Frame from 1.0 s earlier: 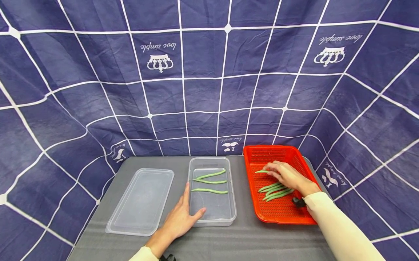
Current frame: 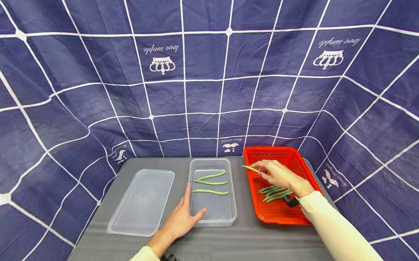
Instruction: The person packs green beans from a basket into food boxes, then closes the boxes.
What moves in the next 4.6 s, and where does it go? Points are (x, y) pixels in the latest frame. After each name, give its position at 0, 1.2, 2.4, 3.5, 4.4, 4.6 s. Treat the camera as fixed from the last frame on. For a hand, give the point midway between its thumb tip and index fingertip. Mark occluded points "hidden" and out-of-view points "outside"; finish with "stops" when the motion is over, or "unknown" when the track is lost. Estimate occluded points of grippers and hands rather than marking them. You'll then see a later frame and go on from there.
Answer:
green bean: (258, 171) (228, 172) (209, 176) (208, 186) stops
right hand: (255, 173) (225, 175) (204, 179) (206, 182) (221, 179) (226, 178)

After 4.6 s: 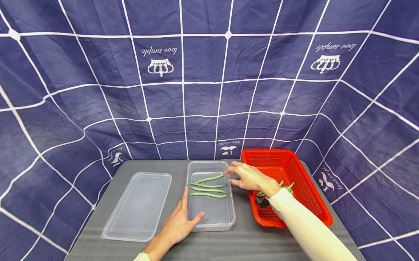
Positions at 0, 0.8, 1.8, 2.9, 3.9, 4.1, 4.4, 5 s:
green bean: (271, 189) (271, 189) (271, 189) (270, 191) (270, 188) (270, 187) (269, 185) (268, 181)
right hand: (224, 181) (251, 179) (268, 195) (270, 193) (271, 191) (270, 190) (269, 188) (267, 184)

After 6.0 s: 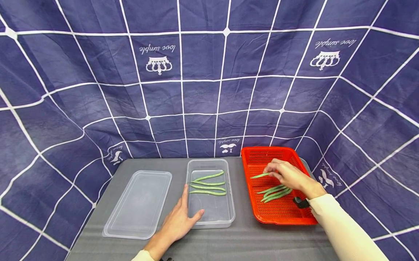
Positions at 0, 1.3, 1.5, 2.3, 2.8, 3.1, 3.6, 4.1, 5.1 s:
green bean: (267, 174) (234, 177) (230, 178) (210, 184) (206, 188) (208, 197) stops
right hand: (267, 176) (234, 180) (229, 180) (208, 186) (203, 190) (205, 189) (206, 189) (217, 187) (259, 182)

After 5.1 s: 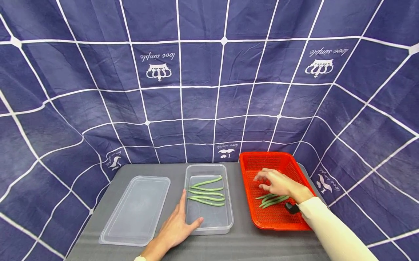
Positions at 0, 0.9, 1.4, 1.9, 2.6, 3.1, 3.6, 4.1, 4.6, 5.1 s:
green bean: (268, 195) (268, 195) (268, 195) (271, 192) (272, 193) (270, 191) (268, 189) (265, 187) (262, 184) (258, 181)
right hand: (257, 186) (271, 198) (272, 200) (274, 200) (272, 197) (270, 195) (269, 193) (268, 191) (265, 187) (262, 185)

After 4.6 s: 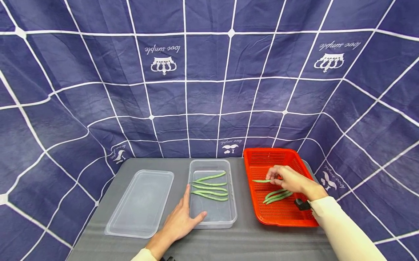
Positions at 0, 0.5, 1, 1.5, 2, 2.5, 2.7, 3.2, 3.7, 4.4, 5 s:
green bean: (269, 181) (266, 178) (260, 177) (252, 178) (241, 179) (231, 181) (227, 181) (217, 184) (210, 187) (208, 192) (210, 208)
right hand: (269, 184) (266, 181) (260, 180) (252, 182) (240, 183) (230, 185) (226, 185) (216, 187) (207, 190) (204, 195) (207, 197)

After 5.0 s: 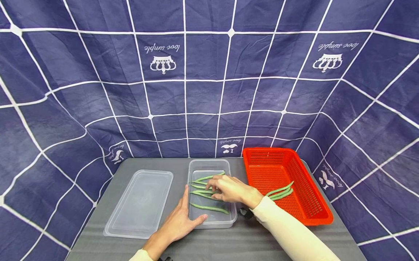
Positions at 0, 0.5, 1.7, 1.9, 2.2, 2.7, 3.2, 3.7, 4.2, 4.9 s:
right hand: (207, 197) (214, 193) (244, 183) (249, 182) (257, 183) (266, 190) (273, 197) (275, 194) stops

